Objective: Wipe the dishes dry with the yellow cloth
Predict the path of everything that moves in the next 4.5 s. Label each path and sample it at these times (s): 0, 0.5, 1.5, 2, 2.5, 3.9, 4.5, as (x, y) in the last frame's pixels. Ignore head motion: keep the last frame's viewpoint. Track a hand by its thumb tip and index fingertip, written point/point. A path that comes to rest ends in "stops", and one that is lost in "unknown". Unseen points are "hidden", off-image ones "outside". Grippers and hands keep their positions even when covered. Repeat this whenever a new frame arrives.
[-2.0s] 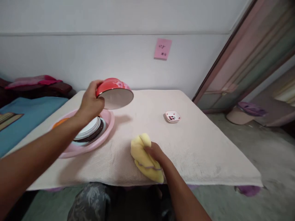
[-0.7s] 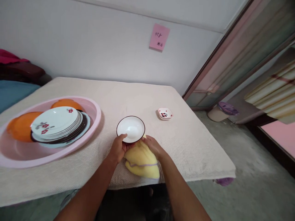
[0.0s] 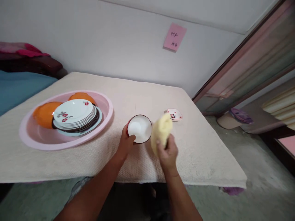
red bowl with white inside: (139, 129) (140, 126) (136, 126) (139, 125) (137, 126) (140, 130) (146, 134)
yellow cloth: (161, 132) (149, 133) (142, 141) (144, 134) (141, 131) (148, 138) (148, 146)
left hand: (135, 136)/(131, 123) (136, 136)/(132, 122) (134, 132)/(129, 122) (137, 133)/(130, 121) (132, 130)/(130, 121) (138, 141)/(137, 127) (141, 145)/(140, 128)
right hand: (159, 141)/(161, 134) (136, 141)/(134, 138) (149, 133)/(148, 133) (144, 133)/(149, 132) (136, 147)/(132, 135) (151, 135)/(147, 128) (150, 140)/(145, 134)

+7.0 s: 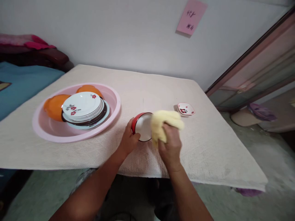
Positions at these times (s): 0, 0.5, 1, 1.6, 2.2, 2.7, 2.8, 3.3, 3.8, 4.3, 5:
red bowl with white inside: (144, 126) (150, 129) (142, 125) (148, 130) (155, 127) (147, 125) (147, 125) (143, 121) (150, 131) (138, 117) (167, 106)
yellow cloth: (164, 125) (153, 132) (160, 147) (158, 123) (156, 145) (150, 147) (143, 155) (149, 152) (151, 153) (161, 144) (164, 152)
left hand: (139, 135)/(137, 118) (141, 140)/(141, 122) (135, 133)/(138, 119) (138, 133)/(143, 119) (143, 128)/(142, 122) (137, 124)/(140, 124) (139, 123)/(141, 126) (142, 128)/(142, 130) (144, 134)/(145, 134) (137, 126)/(138, 125) (164, 110)/(161, 110)
right hand: (163, 135)/(163, 124) (149, 142)/(143, 137) (166, 141)/(162, 130) (162, 136)/(161, 123) (161, 133)/(163, 126) (153, 133)/(157, 126) (149, 134)/(152, 127) (153, 140)/(150, 130) (156, 137)/(157, 127) (167, 138)/(162, 134) (171, 143)/(166, 138)

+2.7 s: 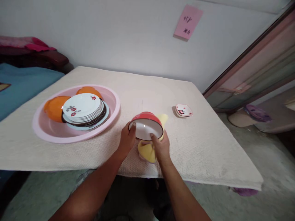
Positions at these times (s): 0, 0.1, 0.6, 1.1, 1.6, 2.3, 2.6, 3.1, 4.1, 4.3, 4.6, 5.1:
red bowl with white inside: (146, 126) (146, 125) (142, 122) (149, 132) (137, 118) (165, 107) (168, 107) stops
yellow cloth: (149, 147) (142, 155) (147, 152) (149, 153) (159, 144) (163, 152) (163, 152) (163, 158) (145, 156) (145, 154) stops
left hand: (136, 125)/(139, 125) (138, 124)/(140, 127) (141, 128)/(141, 131) (143, 134)/(144, 135) (136, 127)/(137, 126) (163, 111)/(160, 111) (167, 109)/(163, 111) (153, 121)/(153, 122) (92, 94)/(89, 88) (100, 100)/(98, 93) unknown
right hand: (152, 134)/(155, 127) (148, 135)/(151, 128) (151, 140)/(149, 130) (155, 137)/(155, 128) (166, 138)/(160, 134) (169, 144)/(165, 138) (168, 143)/(164, 138) (165, 141)/(159, 138) (147, 138)/(143, 138) stops

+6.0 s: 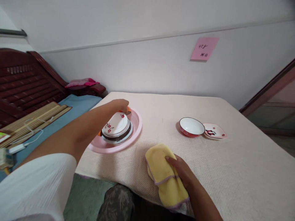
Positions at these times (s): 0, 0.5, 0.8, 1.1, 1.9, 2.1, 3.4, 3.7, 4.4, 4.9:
yellow cloth: (165, 175) (166, 176) (166, 176) (164, 176) (188, 162) (200, 155) (176, 165) (177, 160) (184, 158) (179, 164)
orange bowl with white inside: (127, 110) (126, 107) (126, 108) (124, 108) (160, 132) (165, 144) (171, 148) (173, 149) (173, 148) (175, 151)
left hand: (128, 115)/(126, 109) (127, 111)/(125, 104) (127, 112)/(125, 105) (123, 112)/(123, 105) (146, 127)/(148, 125) (159, 139)/(158, 137) (170, 154)/(166, 140) (173, 156)/(168, 141) (176, 153)/(171, 143) (170, 149)/(167, 142)
right hand: (166, 156)/(163, 157) (167, 158)/(164, 158) (166, 158)/(163, 158) (165, 158)/(161, 158) (196, 152)/(193, 148) (201, 155)/(199, 151) (166, 163)/(167, 161) (172, 159)/(172, 156) (186, 153)/(184, 147) (180, 165)/(177, 164)

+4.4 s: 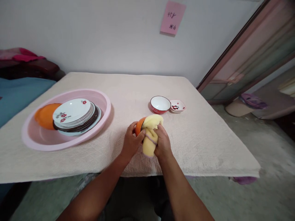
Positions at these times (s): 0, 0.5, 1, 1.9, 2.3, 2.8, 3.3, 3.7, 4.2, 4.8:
yellow cloth: (151, 133) (147, 140) (142, 134) (144, 145) (144, 142) (160, 121) (148, 122) (142, 146) (157, 119) (164, 127)
orange bowl with white inside: (142, 127) (144, 129) (145, 130) (142, 131) (138, 130) (138, 130) (137, 131) (134, 128) (142, 133) (148, 125)
left hand: (144, 131)/(140, 122) (138, 128)/(136, 123) (134, 126)/(136, 123) (138, 130)/(135, 124) (134, 129)/(131, 123) (134, 137)/(134, 123) (129, 135)/(130, 122) (125, 131)/(122, 120) (132, 133)/(133, 126) (140, 130)/(140, 129)
right hand: (153, 129)/(151, 123) (148, 140)/(145, 140) (146, 143)/(140, 142) (140, 137)/(138, 134) (147, 145)/(145, 143) (159, 131)/(158, 122) (148, 132)/(149, 125) (141, 136)/(141, 127) (154, 130)/(157, 124) (152, 131)/(155, 124)

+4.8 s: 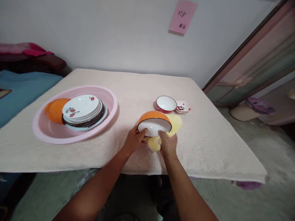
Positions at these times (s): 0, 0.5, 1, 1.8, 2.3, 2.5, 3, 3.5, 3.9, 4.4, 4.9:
yellow cloth: (171, 127) (163, 126) (155, 153) (171, 130) (153, 127) (144, 133) (148, 127) (157, 130) (155, 137) (162, 134) (156, 144)
orange bowl with white inside: (154, 124) (143, 123) (150, 130) (143, 124) (150, 132) (153, 131) (147, 137) (147, 134) (144, 132) (148, 128) (141, 122)
left hand: (146, 129)/(146, 128) (139, 125)/(140, 125) (146, 134)/(147, 138) (137, 132)/(136, 123) (147, 143)/(146, 130) (147, 144)/(147, 140) (146, 140)/(146, 134) (149, 143)/(144, 125) (145, 140)/(140, 124) (147, 138)/(141, 121) (138, 128)/(135, 120)
right hand: (159, 130)/(162, 124) (155, 131)/(155, 121) (155, 138)/(151, 131) (173, 127)/(174, 119) (148, 133)/(147, 128) (146, 142)/(145, 141) (150, 134)/(149, 126) (150, 141)/(148, 139) (151, 144)/(148, 142) (159, 135)/(158, 129) (159, 148)/(155, 147)

